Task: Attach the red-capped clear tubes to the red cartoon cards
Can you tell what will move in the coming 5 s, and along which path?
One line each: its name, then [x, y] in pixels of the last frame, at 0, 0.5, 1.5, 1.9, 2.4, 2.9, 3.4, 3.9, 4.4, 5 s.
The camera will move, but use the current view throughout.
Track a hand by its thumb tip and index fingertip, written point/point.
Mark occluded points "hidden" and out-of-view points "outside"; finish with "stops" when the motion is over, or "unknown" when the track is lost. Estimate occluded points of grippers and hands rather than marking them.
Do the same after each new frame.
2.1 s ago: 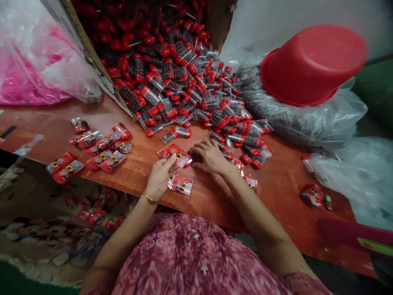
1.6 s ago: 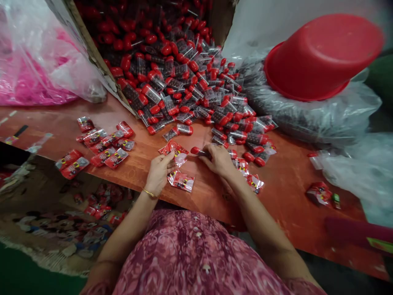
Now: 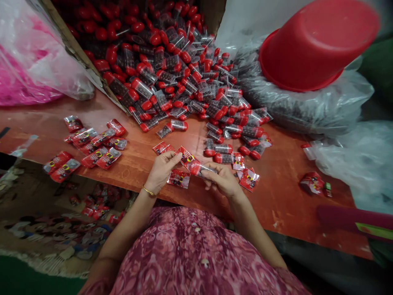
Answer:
red cartoon card sleeve: [186, 158] [183, 149] [170, 153] [96, 156] stops
red-capped clear tube: [200, 170] [198, 160] [175, 160] [96, 156] stops
red-capped clear tube: [209, 147] [209, 147] [209, 147] [203, 145] [200, 149] [202, 152] [202, 152] [201, 155] [203, 155] [197, 172]
left hand: [185, 154]/[181, 159] [194, 160]/[188, 157] [177, 153]/[180, 161] [144, 146]/[149, 144] [173, 155]/[173, 151] [175, 153]/[174, 145] [181, 157]/[179, 158] [178, 149]/[176, 153] [176, 152]/[175, 155] [179, 149]/[181, 157]
right hand: [200, 172]/[201, 175] [197, 161]/[195, 164] [177, 157]/[185, 164] [203, 147]/[207, 144] [195, 153]/[196, 149] [181, 151]/[180, 156] [182, 158]/[182, 167] [206, 151]/[195, 148] [205, 161]/[202, 153] [196, 179]/[190, 167]

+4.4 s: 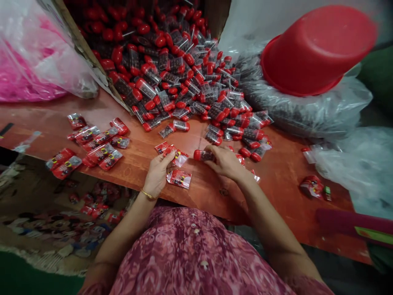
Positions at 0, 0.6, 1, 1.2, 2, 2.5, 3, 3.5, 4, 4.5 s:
red cartoon card sleeve: [178, 157] [179, 156] [181, 159] [183, 160] [182, 159] [180, 152] [172, 154] [166, 155] [104, 156] [104, 156]
red-capped clear tube: [204, 156] [198, 172] [198, 174] [197, 175] [196, 172] [191, 163] [182, 163] [173, 160] [104, 156] [104, 156]
red-capped clear tube: [224, 160] [224, 160] [224, 160] [224, 160] [224, 160] [224, 160] [224, 160] [224, 160] [208, 150] [207, 147]
left hand: [178, 151]/[176, 154] [181, 149]/[183, 156] [180, 153]/[183, 159] [182, 154]/[184, 159] [184, 155]/[184, 157] [189, 159]/[185, 159] [188, 156]/[187, 156] [173, 155]/[177, 157] [172, 153]/[169, 148] [174, 152]/[175, 149]
right hand: [206, 162]/[203, 153] [197, 179]/[191, 167] [197, 182]/[192, 170] [196, 183]/[191, 173] [195, 180]/[192, 166] [187, 171]/[185, 162] [186, 170]/[186, 164] [180, 166]/[188, 161] [203, 154]/[209, 148] [198, 156]/[196, 152]

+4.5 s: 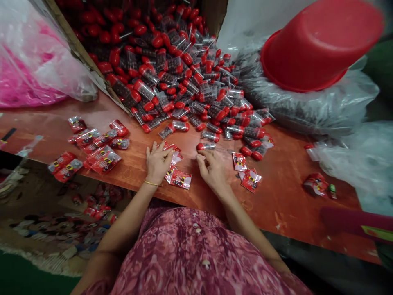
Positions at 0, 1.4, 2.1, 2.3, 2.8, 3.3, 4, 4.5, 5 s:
red cartoon card sleeve: [174, 154] [181, 152] [187, 159] [186, 159] [183, 151] [177, 152] [180, 150] [174, 155] [165, 151]
red-capped clear tube: [206, 147] [207, 154] [203, 177] [202, 173] [195, 165] [191, 158] [189, 158] [184, 159] [176, 159]
left hand: [174, 152]/[176, 149] [181, 150]/[178, 154] [190, 157]/[187, 161] [192, 160]/[189, 159] [194, 160]/[191, 160] [193, 157]/[191, 165] [192, 155]/[192, 164] [184, 155]/[184, 158] [180, 151]/[181, 150]
right hand: [198, 156]/[196, 152] [204, 158]/[209, 154] [198, 186]/[195, 180] [197, 181]/[195, 174] [190, 171]/[189, 164] [195, 163]/[193, 163] [194, 162]/[190, 164] [189, 165]/[187, 165] [180, 166]/[180, 165]

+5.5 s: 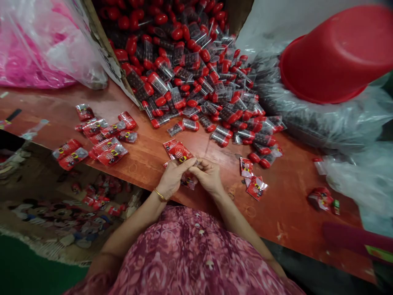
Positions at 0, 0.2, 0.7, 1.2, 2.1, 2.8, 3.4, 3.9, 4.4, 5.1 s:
red cartoon card sleeve: [181, 153] [181, 155] [107, 141] [99, 138] stops
red-capped clear tube: [185, 159] [184, 160] [109, 142] [99, 138] stops
red cartoon card sleeve: hidden hidden [180, 152] [180, 152] [204, 155] [195, 155] [195, 156] [193, 155] [195, 156] [197, 158]
red-capped clear tube: [220, 139] [220, 139] [220, 135] [215, 154] [218, 154] [218, 154] [212, 152] [227, 166] [218, 174] [215, 167]
left hand: [198, 159]/[197, 163] [193, 161]/[193, 163] [109, 140]/[124, 140] [184, 154]/[183, 150] [199, 154]/[203, 150] [199, 157]/[199, 157] [197, 151]/[191, 155] [194, 151]/[190, 156] [194, 155]/[191, 162] [196, 155]/[194, 159]
right hand: [188, 167]/[190, 168] [182, 168]/[194, 167] [213, 139]/[215, 134] [220, 159]/[215, 153] [203, 157]/[201, 165] [206, 157]/[200, 170] [211, 158]/[216, 151] [230, 167]/[227, 163] [220, 172]/[219, 170] [219, 169]/[216, 168]

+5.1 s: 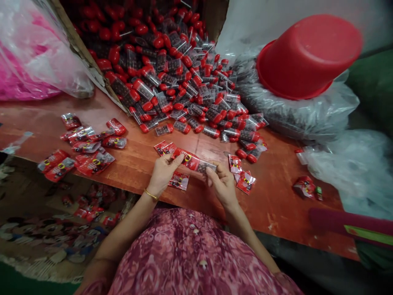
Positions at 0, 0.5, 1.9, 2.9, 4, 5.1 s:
red cartoon card sleeve: [186, 159] [181, 151] [121, 152] stops
red-capped clear tube: [202, 166] [194, 163] [121, 152] stops
red cartoon card sleeve: hidden hidden [173, 152] [183, 150] [181, 152] [185, 155]
red-capped clear tube: [182, 127] [182, 127] [194, 147] [209, 153] [211, 152] [200, 168]
left hand: [184, 156]/[183, 159] [193, 159]/[190, 159] [176, 155]/[174, 151] [182, 156]/[181, 153] [181, 149]/[179, 152] [191, 156]/[188, 158]
right hand: [207, 168]/[205, 167] [196, 168]/[194, 173] [201, 147]/[191, 143] [191, 153]/[190, 162] [207, 156]/[216, 151] [203, 169]/[200, 173]

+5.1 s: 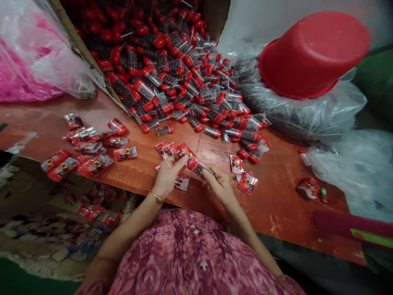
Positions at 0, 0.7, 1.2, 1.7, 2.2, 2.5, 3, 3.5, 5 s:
red cartoon card sleeve: [185, 155] [178, 148] [174, 149] [172, 154] [114, 142] stops
red-capped clear tube: [200, 168] [189, 161] [183, 160] [176, 159] [114, 142] stops
red cartoon card sleeve: hidden hidden hidden hidden [174, 152] [174, 152] [174, 152] [184, 148] [187, 155]
red-capped clear tube: [165, 129] [165, 129] [165, 129] [165, 129] [167, 132] [200, 148] [206, 150] [207, 149] [212, 169]
left hand: [191, 157]/[188, 158] [191, 155]/[190, 159] [185, 151]/[188, 157] [183, 157]/[183, 163] [110, 148]/[119, 144] [139, 146]/[146, 146] [176, 153]/[179, 152] [183, 153]/[181, 144] [188, 152]/[184, 154]
right hand: [203, 169]/[200, 174] [190, 163]/[189, 169] [186, 163]/[184, 168] [178, 163]/[182, 168] [171, 133]/[164, 128] [206, 148]/[195, 144] [201, 158]/[195, 156] [188, 150]/[186, 158] [215, 169]/[213, 168]

